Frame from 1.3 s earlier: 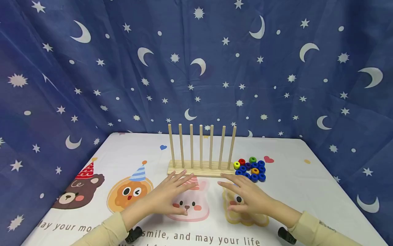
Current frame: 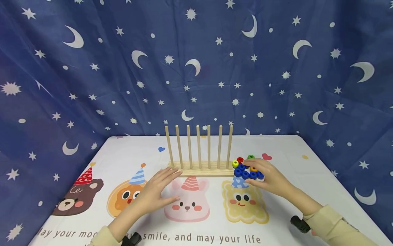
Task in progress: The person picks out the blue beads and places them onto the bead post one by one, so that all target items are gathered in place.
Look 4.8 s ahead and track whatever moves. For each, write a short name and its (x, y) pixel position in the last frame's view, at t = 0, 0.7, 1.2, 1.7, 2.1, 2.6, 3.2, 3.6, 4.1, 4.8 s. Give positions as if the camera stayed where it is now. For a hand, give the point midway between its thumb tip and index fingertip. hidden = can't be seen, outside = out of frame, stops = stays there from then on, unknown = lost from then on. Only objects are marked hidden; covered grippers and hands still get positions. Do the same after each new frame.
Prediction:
blue wooden bead: (260, 176) (260, 176) (260, 176) (260, 176) (260, 175) (260, 174) (262, 173) (262, 172) (251, 172) (234, 171)
left hand: (179, 185) (158, 177) (161, 169) (169, 166) (170, 169) stops
right hand: (243, 173) (258, 170) (260, 171) (261, 175) (260, 175) (259, 175) (262, 174) (262, 174) (250, 173) (234, 172)

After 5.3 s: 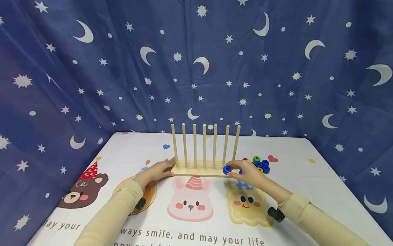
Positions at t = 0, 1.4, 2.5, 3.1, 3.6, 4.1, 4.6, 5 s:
blue wooden bead: (227, 169) (197, 138) (190, 120) (186, 122) (190, 163) stops
right hand: (226, 171) (196, 139) (185, 122) (182, 124) (182, 125) (182, 125) (184, 124) (190, 124)

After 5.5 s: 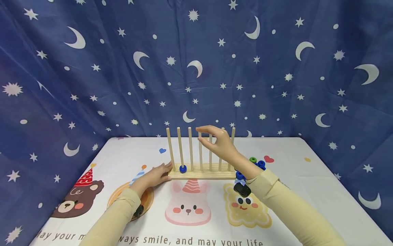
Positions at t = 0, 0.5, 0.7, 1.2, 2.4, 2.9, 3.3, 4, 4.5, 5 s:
right hand: (197, 134) (211, 139) (217, 140) (235, 141) (259, 152) (265, 166) (264, 172) stops

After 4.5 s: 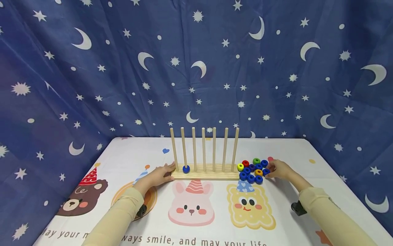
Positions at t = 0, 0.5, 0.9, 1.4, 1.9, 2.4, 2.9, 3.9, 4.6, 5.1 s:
blue wooden bead: (266, 172) (266, 171) (267, 169) (263, 166) (260, 169) (256, 172) (246, 170) (233, 162) (222, 156) (217, 149)
right hand: (266, 173) (267, 172) (267, 171) (263, 170) (260, 173) (254, 173) (244, 171) (231, 163) (221, 156) (216, 149)

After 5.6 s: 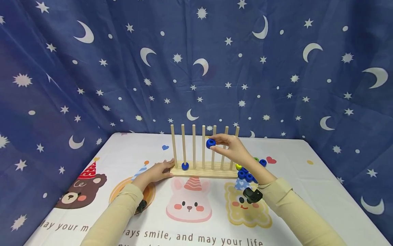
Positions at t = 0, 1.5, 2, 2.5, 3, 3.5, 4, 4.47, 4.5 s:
blue wooden bead: (211, 143) (187, 123) (182, 119) (182, 122) (182, 124) (185, 162) stops
right hand: (210, 143) (187, 123) (182, 121) (181, 122) (180, 125) stops

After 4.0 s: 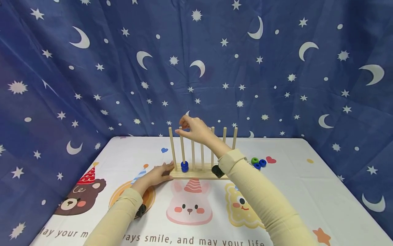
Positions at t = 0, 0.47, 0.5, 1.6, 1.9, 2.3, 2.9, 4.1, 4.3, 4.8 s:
right hand: (177, 129) (177, 129) (177, 129) (177, 126) (179, 129) (185, 135) (197, 148) (232, 159) (237, 163) (249, 172)

